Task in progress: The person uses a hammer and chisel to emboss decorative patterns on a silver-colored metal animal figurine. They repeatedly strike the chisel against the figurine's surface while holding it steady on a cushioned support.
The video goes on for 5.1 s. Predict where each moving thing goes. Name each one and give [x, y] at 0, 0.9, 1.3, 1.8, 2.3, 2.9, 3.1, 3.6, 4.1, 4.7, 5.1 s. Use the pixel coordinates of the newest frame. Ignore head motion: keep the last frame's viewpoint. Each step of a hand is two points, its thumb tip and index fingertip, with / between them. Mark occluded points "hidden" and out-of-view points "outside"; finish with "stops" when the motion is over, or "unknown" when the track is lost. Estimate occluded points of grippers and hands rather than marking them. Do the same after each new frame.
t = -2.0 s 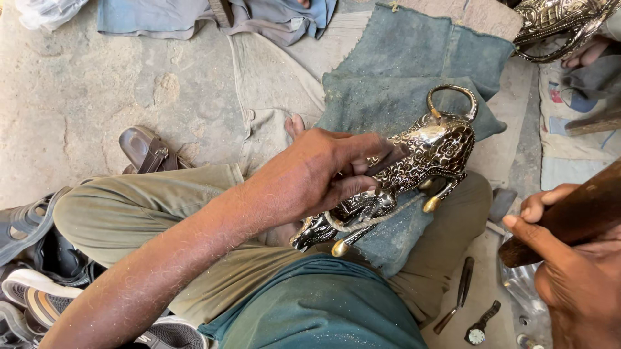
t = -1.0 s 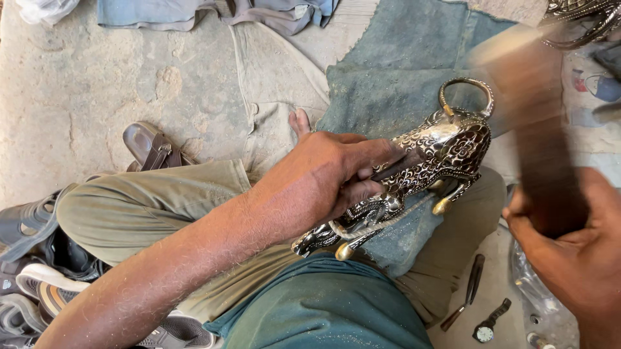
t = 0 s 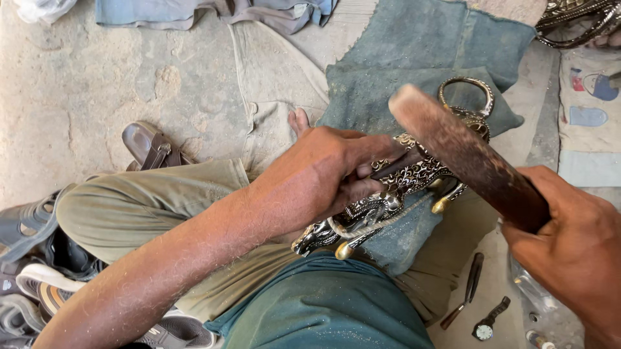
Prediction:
wooden mallet stick: [471, 160] [591, 120] [565, 151] [482, 196] [487, 196] [475, 198] [472, 197] [464, 198] [472, 245] [434, 258] [436, 258]
small metal chisel: [393, 165] [393, 165] [359, 149] hidden hidden hidden hidden [422, 151] [424, 209] [419, 208] [424, 210]
left hand: [380, 191]/[405, 151] [376, 189]/[394, 152] [348, 182]/[355, 139] [384, 316]/[396, 294] [380, 271]/[389, 256] [402, 305]/[407, 292] [414, 341]/[417, 325] [412, 190]/[409, 165] [416, 196]/[426, 198] [408, 191]/[411, 194] [407, 196]/[413, 199]
right hand: [498, 213]/[506, 183] [531, 201]/[546, 189] [518, 222]/[537, 205] [447, 214]/[455, 207] [453, 214]/[459, 211] [444, 221]/[449, 210] [438, 218]/[446, 210] [428, 213]/[441, 209] [415, 276]/[429, 265] [401, 291]/[411, 282] [408, 289]/[422, 278]

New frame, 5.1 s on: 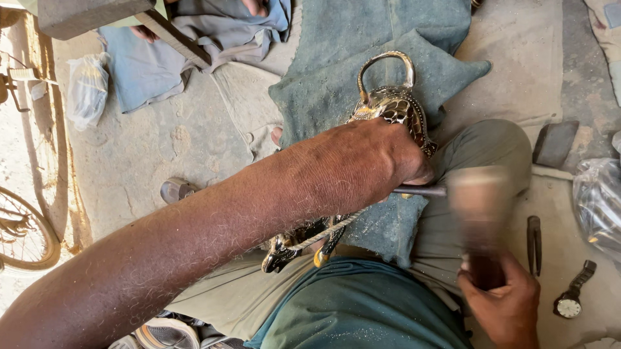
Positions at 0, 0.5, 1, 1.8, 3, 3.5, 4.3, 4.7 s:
wooden mallet stick: [481, 231] [493, 225] [558, 244] [537, 215] [582, 220] [512, 211] [556, 234] [480, 196]
small metal chisel: [417, 190] [415, 184] [416, 180] [418, 180] [422, 179] [419, 180] [413, 175] [414, 182]
left hand: [395, 181]/[403, 182] [401, 183]/[409, 172] [398, 189]/[432, 166] [401, 191]/[435, 170] [402, 196]/[446, 162] [401, 195]/[439, 169] [394, 194]/[428, 166] [395, 182]/[428, 167]
right hand: [457, 271]/[470, 256] [456, 262]/[471, 249] [473, 252]/[491, 249] [472, 250]/[487, 243] [486, 243]/[497, 236] [480, 251]/[497, 243] [467, 235]/[484, 228] [446, 237]/[464, 228]

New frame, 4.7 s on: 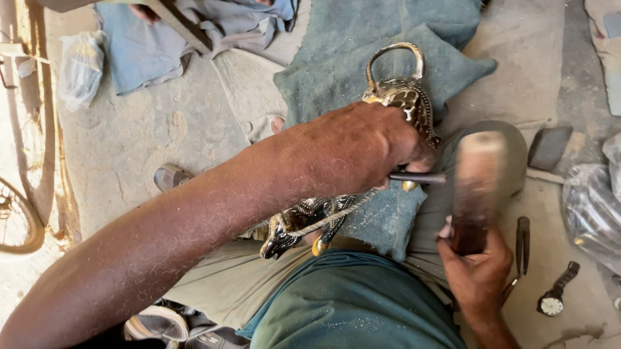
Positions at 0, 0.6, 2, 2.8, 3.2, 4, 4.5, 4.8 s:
wooden mallet stick: [475, 196] [528, 199] [546, 227] [550, 251] [565, 253] [488, 236] [566, 261] [571, 251]
small metal chisel: [414, 177] [431, 167] [421, 173] [425, 193] [425, 189] [421, 184] [423, 185] [427, 185]
left hand: [395, 176]/[428, 163] [413, 168]/[445, 154] [396, 200]/[429, 175] [397, 209]/[445, 182] [397, 205]/[440, 177] stops
right hand: [439, 234]/[457, 226] [441, 238]/[458, 225] [458, 262]/[474, 252] [461, 271]/[473, 264] [466, 266]/[480, 263] [458, 269]/[469, 265] [481, 257]/[497, 257] [469, 257]/[482, 260]

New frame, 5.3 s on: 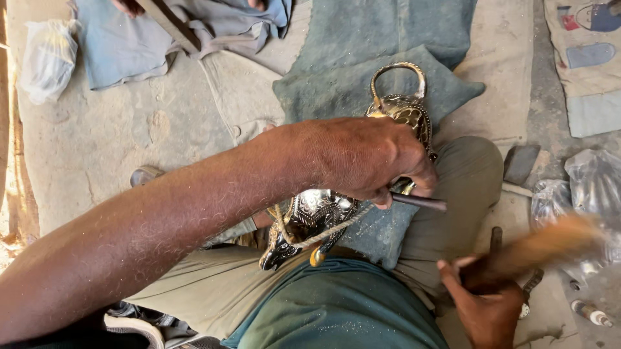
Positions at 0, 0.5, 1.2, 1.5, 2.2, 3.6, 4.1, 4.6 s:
wooden mallet stick: [524, 256] [543, 246] [541, 261] [540, 257] [530, 197] [519, 127] [494, 123] [556, 185]
small metal chisel: [415, 201] [411, 189] [414, 196] [417, 196] [383, 154] [391, 155] stops
left hand: [388, 212]/[427, 190] [393, 211]/[436, 185] [391, 211]/[434, 191] [386, 208]/[429, 186] [375, 180]/[388, 146] [377, 179]/[402, 141] stops
right hand: [439, 269]/[453, 266] [465, 272]/[486, 261] [447, 255]/[470, 251] [437, 257]/[449, 252] [449, 243]/[467, 230] [488, 201]/[499, 177] [475, 197]/[487, 171] [494, 190]/[524, 162]

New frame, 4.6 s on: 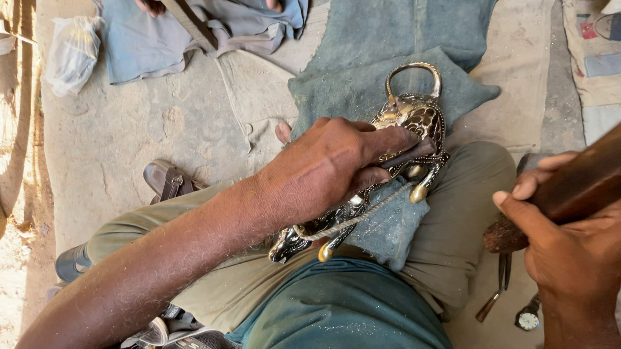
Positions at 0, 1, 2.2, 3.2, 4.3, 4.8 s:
wooden mallet stick: [572, 192] [585, 190] [578, 195] [551, 193] [564, 152] [567, 165]
small metal chisel: [406, 155] [403, 160] [395, 157] [374, 144] [407, 164] [410, 164]
left hand: [390, 177]/[418, 141] [385, 179]/[414, 143] [380, 181]/[398, 146] [371, 173]/[360, 150] [391, 189]/[420, 150] [394, 188]/[425, 150]
right hand: [507, 195]/[540, 168] [518, 217]/[526, 195] [508, 209]/[534, 196] [481, 229]/[505, 208] [513, 220]/[527, 194] [505, 230]/[518, 203]

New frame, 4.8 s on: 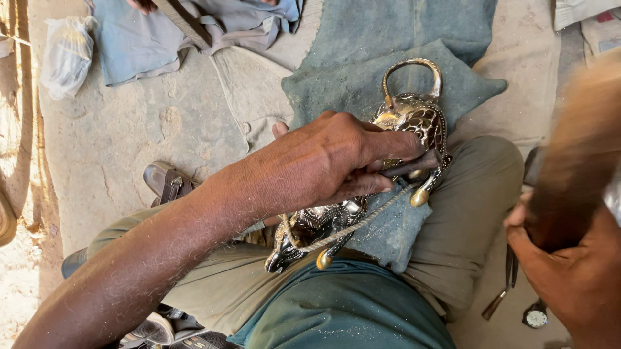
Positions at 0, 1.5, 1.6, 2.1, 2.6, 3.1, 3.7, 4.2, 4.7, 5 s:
wooden mallet stick: [579, 160] [494, 207] [492, 202] outside outside outside [440, 42] outside [559, 93] outside
small metal chisel: [409, 166] [377, 90] [371, 87] [391, 94] [398, 110] [382, 111] [375, 113] [380, 117] [391, 124] [336, 132]
left hand: [393, 191]/[425, 151] [381, 130]/[383, 103] [378, 127]/[379, 98] [388, 135]/[395, 102] [390, 148]/[406, 97] [379, 148]/[382, 100] [372, 149]/[370, 107] [374, 155]/[389, 96] [386, 150]/[403, 94] [355, 161]/[324, 148]
right hand: [511, 228]/[526, 200] [467, 234]/[472, 227] [470, 229]/[469, 225] [581, 223]/outside [533, 205]/[567, 177] [546, 163]/[576, 132] [520, 89]/[503, 68] [590, 127]/[617, 77] outside [603, 144]/[609, 129]

